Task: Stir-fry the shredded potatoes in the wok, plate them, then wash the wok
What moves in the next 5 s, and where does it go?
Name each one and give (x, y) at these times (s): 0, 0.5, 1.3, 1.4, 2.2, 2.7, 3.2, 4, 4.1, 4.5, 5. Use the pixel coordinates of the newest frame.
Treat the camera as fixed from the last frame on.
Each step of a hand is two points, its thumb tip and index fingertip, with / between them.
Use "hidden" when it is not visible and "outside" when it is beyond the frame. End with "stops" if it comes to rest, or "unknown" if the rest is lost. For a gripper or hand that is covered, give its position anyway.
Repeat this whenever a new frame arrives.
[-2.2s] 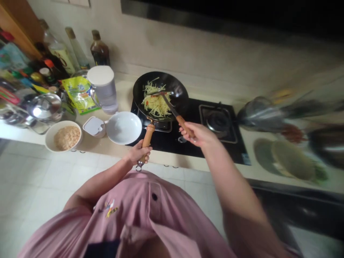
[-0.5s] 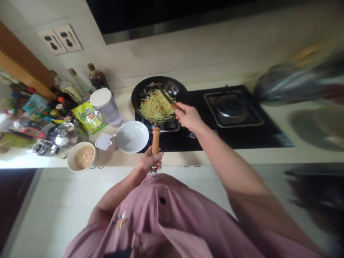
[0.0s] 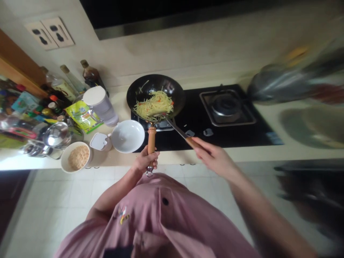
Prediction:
black wok with wooden handle: (155, 97) (156, 98) (162, 100) (163, 102) (165, 109) (165, 111) (165, 107) (165, 112) stops
metal spatula with wooden handle: (179, 130) (175, 128) (174, 117) (174, 116) (181, 132) stops
shredded potatoes: (154, 105) (155, 104) (161, 107) (161, 107) (162, 116) stops
left hand: (162, 153)/(155, 149) (162, 153)/(155, 150) (164, 155)/(156, 151) (163, 155)/(155, 151) (159, 168)/(155, 164) (157, 176)/(151, 173) (162, 170)/(158, 165) (166, 173)/(160, 167) stops
right hand: (197, 148)/(194, 138) (189, 144)/(186, 134) unknown

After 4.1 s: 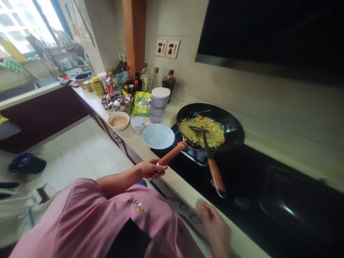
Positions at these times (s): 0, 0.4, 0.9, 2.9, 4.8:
black wok with wooden handle: (210, 128) (210, 129) (211, 129) (202, 117) (201, 118)
metal spatula with wooden handle: (209, 155) (209, 155) (209, 155) (235, 128) hidden
shredded potatoes: (203, 132) (203, 132) (203, 132) (196, 120) hidden
left hand: (169, 168)/(166, 166) (169, 168)/(166, 166) (167, 168)/(165, 166) (180, 156)/(175, 152) (181, 157)/(176, 153)
right hand: (203, 206)/(202, 204) (202, 209)/(201, 207) (198, 206)/(197, 206) (261, 134)/(260, 135) unknown

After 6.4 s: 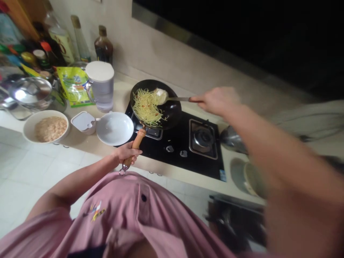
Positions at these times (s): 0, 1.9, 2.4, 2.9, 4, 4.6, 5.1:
metal spatula with wooden handle: (181, 99) (166, 107) (193, 117) (197, 102) (197, 111) (184, 119) (180, 109)
shredded potatoes: (147, 107) (153, 105) (155, 106) (148, 108) (146, 113) (147, 106) (151, 108)
right hand: (199, 103)/(192, 100) (180, 113)/(178, 109) (208, 108)/(203, 106) (217, 106)/(209, 102) (222, 105)/(213, 102) (204, 115)/(200, 117) (202, 113)/(196, 113)

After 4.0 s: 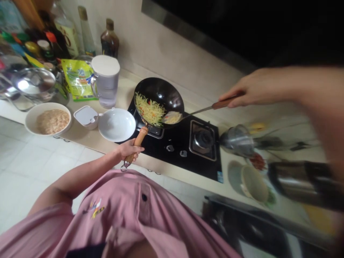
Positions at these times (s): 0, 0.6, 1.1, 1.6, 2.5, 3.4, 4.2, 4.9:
metal spatula with wooden handle: (202, 110) (188, 118) (184, 108) (187, 105) hidden (186, 127) (178, 93) (190, 119)
shredded potatoes: (149, 110) (151, 102) (155, 105) (157, 103) hidden (154, 111) (156, 110) (159, 112)
right hand: (227, 105)/(218, 102) (208, 115)/(204, 117) (207, 113)/(200, 112) (202, 108)/(197, 107) unknown

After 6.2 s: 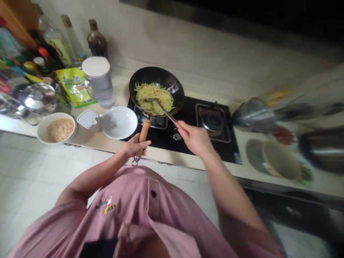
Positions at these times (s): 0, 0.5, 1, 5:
metal spatula with wooden handle: (168, 115) (168, 117) (177, 112) (173, 114)
left hand: (153, 142)/(144, 138) (150, 142)/(143, 138) (142, 141)/(138, 138) (183, 112)/(192, 119)
right hand: (181, 127)/(179, 121) (177, 129)/(175, 122) (183, 132)/(181, 125) (189, 140)/(187, 130)

